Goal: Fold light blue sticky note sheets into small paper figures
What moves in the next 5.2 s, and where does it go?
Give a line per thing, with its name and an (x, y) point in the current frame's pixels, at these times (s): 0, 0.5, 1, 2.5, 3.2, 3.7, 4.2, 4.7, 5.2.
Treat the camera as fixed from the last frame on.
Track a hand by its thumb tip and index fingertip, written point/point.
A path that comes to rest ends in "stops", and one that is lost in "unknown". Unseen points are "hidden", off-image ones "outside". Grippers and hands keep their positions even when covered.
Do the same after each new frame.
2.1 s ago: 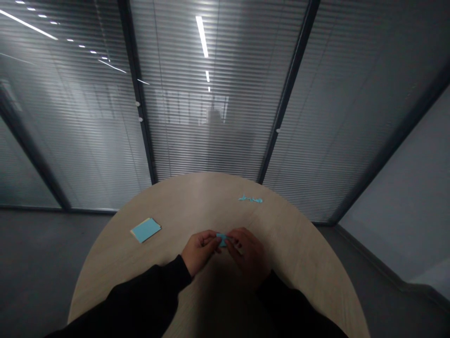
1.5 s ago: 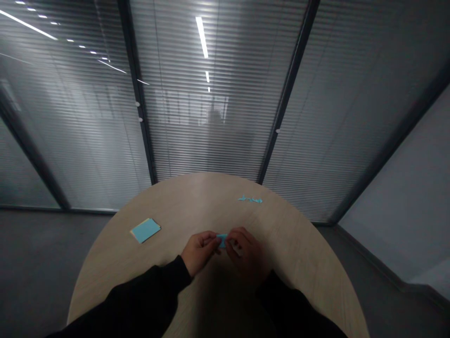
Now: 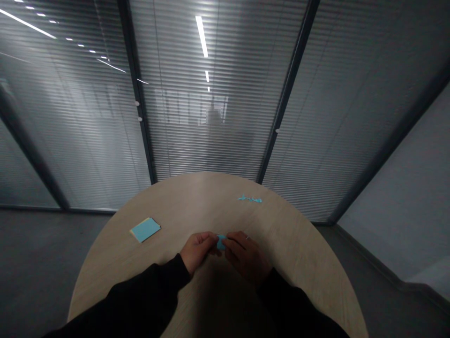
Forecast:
left hand: (220, 236)/(221, 245) (222, 238)/(222, 244) (219, 234)/(219, 242) (224, 240)/(219, 248) (221, 234)/(218, 243) (222, 236)/(221, 244) (222, 238)/(221, 244) (224, 239)/(222, 244) (227, 242)/(223, 249)
right hand: (227, 246)/(221, 245) (227, 245)/(220, 244) (228, 239)/(229, 235) (227, 240)/(227, 245) (224, 247)/(222, 239) (227, 245)/(225, 241) (227, 245)/(226, 242) (228, 238)/(228, 241) (229, 236)/(229, 238)

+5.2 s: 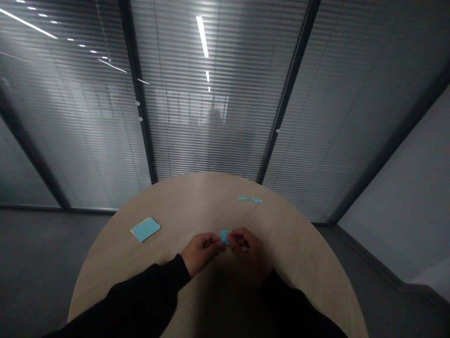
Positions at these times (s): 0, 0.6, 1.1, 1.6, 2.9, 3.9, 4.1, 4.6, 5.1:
left hand: (227, 243)/(223, 249) (226, 243)/(223, 248) (224, 241)/(220, 249) (224, 241)/(222, 248) (222, 242)/(221, 246) (223, 241)/(220, 240) stops

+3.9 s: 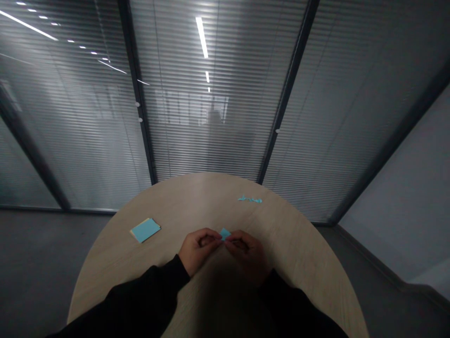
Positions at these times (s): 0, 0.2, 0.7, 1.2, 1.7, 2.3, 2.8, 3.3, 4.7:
folded light blue sticky note: (224, 234) (226, 235) (225, 236) (225, 236) (225, 236) (224, 236) (225, 240) (226, 241) (226, 246)
right hand: (226, 243)/(227, 243) (227, 242)/(229, 243) (226, 240)/(229, 243) (227, 241)/(229, 243) (227, 240)/(229, 242) (226, 240)/(229, 241) (225, 244)/(228, 234) (223, 244)/(225, 237) (227, 244)/(227, 244)

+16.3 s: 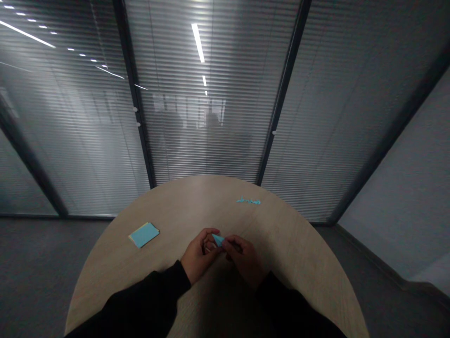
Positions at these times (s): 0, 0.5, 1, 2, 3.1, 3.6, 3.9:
left hand: (224, 247)/(219, 234) (222, 244)/(222, 241) stops
right hand: (222, 241)/(222, 247) (225, 241)/(224, 237) (224, 241)/(224, 242) (220, 248)/(223, 240) stops

